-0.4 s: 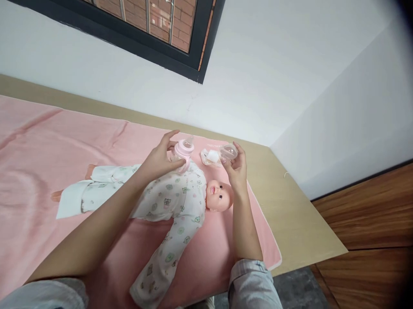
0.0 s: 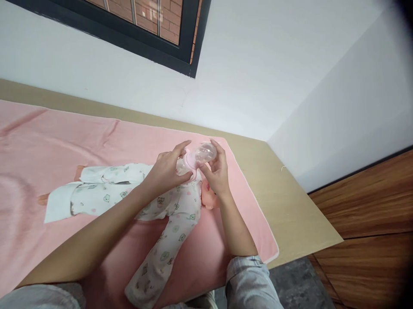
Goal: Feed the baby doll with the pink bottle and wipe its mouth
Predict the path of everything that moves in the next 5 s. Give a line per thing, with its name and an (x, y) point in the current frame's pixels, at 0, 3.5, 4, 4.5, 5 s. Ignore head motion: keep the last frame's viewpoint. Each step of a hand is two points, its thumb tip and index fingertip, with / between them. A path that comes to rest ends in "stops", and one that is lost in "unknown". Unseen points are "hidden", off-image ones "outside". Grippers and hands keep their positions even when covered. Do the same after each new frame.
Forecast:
pink baby bottle: (188, 163) (233, 164) stops
clear bottle cap: (206, 153) (240, 157) stops
right hand: (200, 162)/(211, 139) (240, 164)/(250, 161) stops

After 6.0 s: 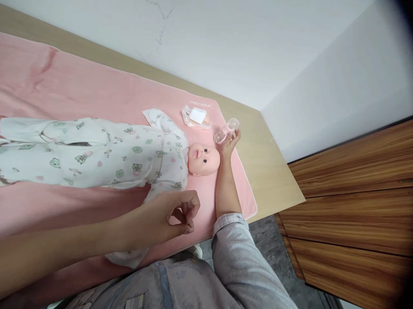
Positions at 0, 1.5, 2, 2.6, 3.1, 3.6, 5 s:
pink baby bottle: (223, 134) (223, 133) (223, 133) (199, 115) (147, 126) (74, 70) (66, 94)
clear bottle cap: (233, 125) (233, 125) (233, 125) (220, 97) (167, 114) (234, 110) (218, 139)
left hand: (189, 228)/(188, 221) (180, 225)/(184, 232) (190, 231)/(185, 234) (167, 146)/(167, 127) (159, 140)/(160, 119) (100, 89)/(69, 36) (49, 84)/outside
right hand: (232, 133)/(239, 129) (226, 130)/(239, 124) (226, 129)/(240, 123) (205, 109)/(226, 90) (147, 135)/(167, 109) (225, 111)/(241, 102) (224, 132)/(228, 130)

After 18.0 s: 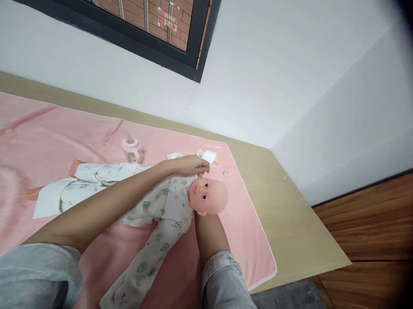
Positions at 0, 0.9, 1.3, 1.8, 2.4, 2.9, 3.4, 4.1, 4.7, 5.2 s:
white wipe: (209, 156) (209, 156) (209, 156) (209, 156) (209, 156) (226, 164) (196, 192) (194, 176) (196, 196) (198, 195)
left hand: (206, 170)/(208, 174) (221, 183)/(214, 188) (220, 182)/(215, 184) unknown

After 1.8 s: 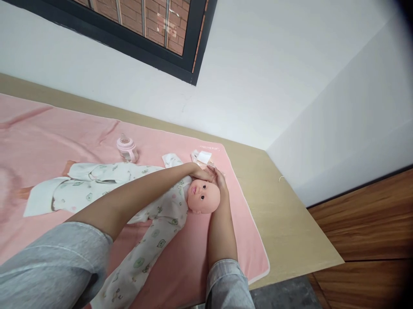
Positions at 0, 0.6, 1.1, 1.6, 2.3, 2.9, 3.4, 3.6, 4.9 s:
white wipe: (204, 157) (204, 157) (218, 163) (187, 188) (185, 173) (189, 193) (190, 193) (189, 191) (192, 182)
right hand: (210, 168)/(208, 171) (213, 165)/(211, 163) (226, 159)/(226, 163) (196, 187)/(199, 180) (194, 173)/(190, 170) (213, 166)/(211, 164) (207, 170)/(206, 168) stops

